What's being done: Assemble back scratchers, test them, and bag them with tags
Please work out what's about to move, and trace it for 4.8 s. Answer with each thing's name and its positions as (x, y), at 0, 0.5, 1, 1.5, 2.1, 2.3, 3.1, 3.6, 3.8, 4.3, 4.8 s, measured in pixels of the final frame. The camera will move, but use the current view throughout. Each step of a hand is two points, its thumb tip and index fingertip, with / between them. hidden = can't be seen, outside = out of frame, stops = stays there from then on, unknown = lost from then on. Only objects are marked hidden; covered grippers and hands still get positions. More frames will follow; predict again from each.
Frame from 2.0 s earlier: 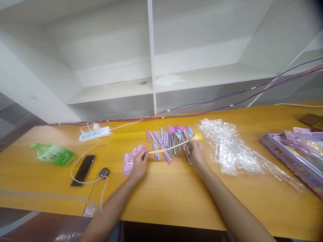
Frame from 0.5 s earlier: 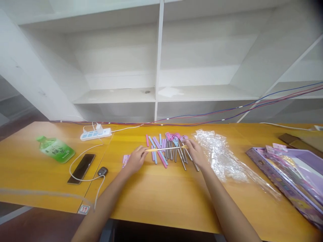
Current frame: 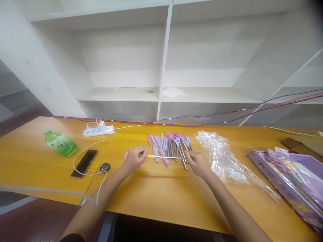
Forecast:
yellow telescopic back scratcher: (166, 157) (163, 159) (161, 162) (161, 165) (160, 166) (159, 158) (171, 161) (178, 160) (178, 157) (168, 158) (161, 164)
left hand: (147, 150)/(144, 159) (147, 150)/(146, 160) (150, 154)/(149, 162) (154, 162)/(151, 167) (155, 167)/(155, 166) (155, 159)/(153, 162) (126, 156)/(122, 159) (125, 153)/(121, 153) (126, 151)/(123, 152) (154, 158)/(150, 159) (158, 166)/(154, 166)
right hand: (184, 152)/(192, 162) (181, 152)/(187, 164) (172, 155)/(174, 166) (168, 160)/(171, 169) (165, 166)/(166, 167) (164, 157)/(165, 160) unknown

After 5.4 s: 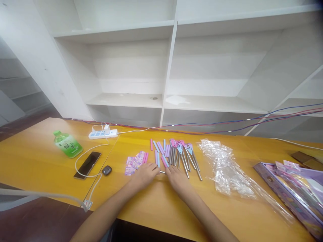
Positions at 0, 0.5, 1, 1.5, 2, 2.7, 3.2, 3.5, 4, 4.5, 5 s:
yellow telescopic back scratcher: (162, 172) (166, 161) (177, 170) (177, 171) (165, 167) (161, 169) (162, 170) (165, 168) (181, 172) (184, 176) (186, 174)
left hand: (159, 173)/(157, 172) (141, 157)/(143, 157) (126, 162)/(125, 161) (127, 163)/(125, 162) (159, 166)/(156, 168) (160, 171)/(157, 172) (160, 171)/(158, 173) (162, 169)/(161, 169) (126, 159)/(127, 159) (125, 165)/(123, 165) (127, 163)/(125, 163)
right hand: (170, 172)/(167, 174) (200, 169)/(196, 170) (238, 182)/(230, 177) (232, 176)/(233, 177) unknown

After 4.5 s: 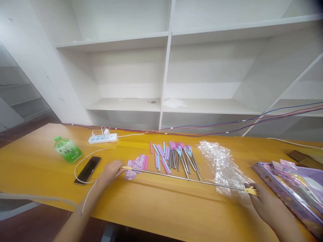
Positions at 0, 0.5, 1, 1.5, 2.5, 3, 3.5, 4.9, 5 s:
yellow telescopic back scratcher: (184, 179) (187, 176) (189, 169) (172, 179) (163, 174) (160, 161) (159, 157) (164, 171) (163, 171)
clear plastic bag: hidden hidden hidden hidden (237, 166) (209, 163) (151, 164) (139, 155) (139, 155)
left hand: (126, 168)/(123, 169) (127, 167)/(126, 167) (123, 161)/(122, 160) (165, 183)/(161, 187) (155, 178)/(152, 185) (160, 175)/(165, 175) (160, 168)/(164, 173) (147, 156)/(149, 156) (148, 157)/(150, 157)
right hand: (249, 192)/(247, 187) (246, 183)/(248, 185) (252, 171)/(258, 176) (183, 177)/(182, 171) (241, 177)/(239, 177) (208, 162)/(210, 161) unknown

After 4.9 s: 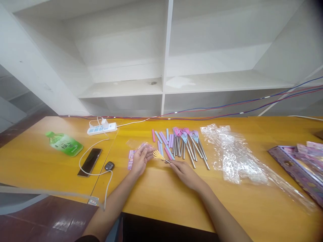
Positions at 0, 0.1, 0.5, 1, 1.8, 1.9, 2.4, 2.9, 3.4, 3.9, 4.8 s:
yellow telescopic back scratcher: (167, 161) (167, 162) (167, 161) (167, 161) (167, 161) (166, 162) (157, 156) (155, 153) (155, 155) (155, 155) (150, 150)
clear plastic bag: (139, 147) (139, 147) (141, 148) (144, 148) (146, 150) (146, 152) (141, 145) (139, 144) (149, 150) (152, 153) (149, 148)
left hand: (148, 148)/(150, 147) (149, 149)/(151, 148) (156, 156)/(155, 151) (150, 151)/(154, 152) (159, 159)/(162, 158) (163, 163)/(164, 160) (152, 152)/(153, 152) (155, 155)/(155, 151) (168, 167)/(166, 164) (171, 173)/(169, 166) (158, 158)/(160, 157)

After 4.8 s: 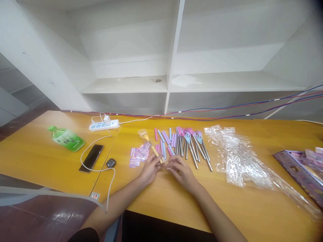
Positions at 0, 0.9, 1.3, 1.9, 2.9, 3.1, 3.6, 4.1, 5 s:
yellow telescopic back scratcher: (153, 148) (161, 148) (160, 149) (162, 149) (166, 158) (165, 157) (166, 157) (172, 154) (168, 156)
clear plastic bag: (152, 147) (159, 144) (158, 145) (160, 144) (164, 154) (164, 154) (164, 153) (172, 152) (168, 154)
left hand: (161, 157)/(162, 156) (171, 168)/(171, 161) (172, 169)/(172, 162) (171, 170)/(171, 166) (172, 173)/(168, 178) (172, 173)/(168, 177) (171, 173)/(172, 178) (149, 148)/(149, 145) (150, 151)/(150, 142)
right hand: (169, 168)/(166, 168) (170, 164)/(168, 164) (168, 166)/(171, 160) (169, 165)/(172, 168) (170, 171)/(171, 181) (170, 170)/(173, 180) (170, 170)/(169, 178) (171, 167)/(175, 178) (167, 171)/(173, 181)

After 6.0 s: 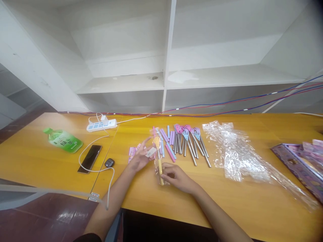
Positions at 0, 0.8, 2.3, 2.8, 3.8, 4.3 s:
yellow telescopic back scratcher: (159, 161) (163, 172) (150, 182) (151, 184) (150, 185) (149, 186)
clear plastic bag: (159, 159) (163, 171) (150, 182) (151, 184) stops
pink paper tag: (151, 153) (162, 161) (163, 157) (164, 161) (167, 156) (167, 158)
left hand: (149, 152)/(152, 139) (166, 165)/(166, 156) (165, 160)/(163, 153) (166, 163)/(166, 151) (160, 165)/(166, 152) (159, 167)/(165, 150)
right hand: (160, 175)/(167, 184) (169, 163)/(164, 159) (172, 162)/(170, 161) (168, 166)/(166, 168) (173, 160)/(170, 160) (173, 162)/(171, 160)

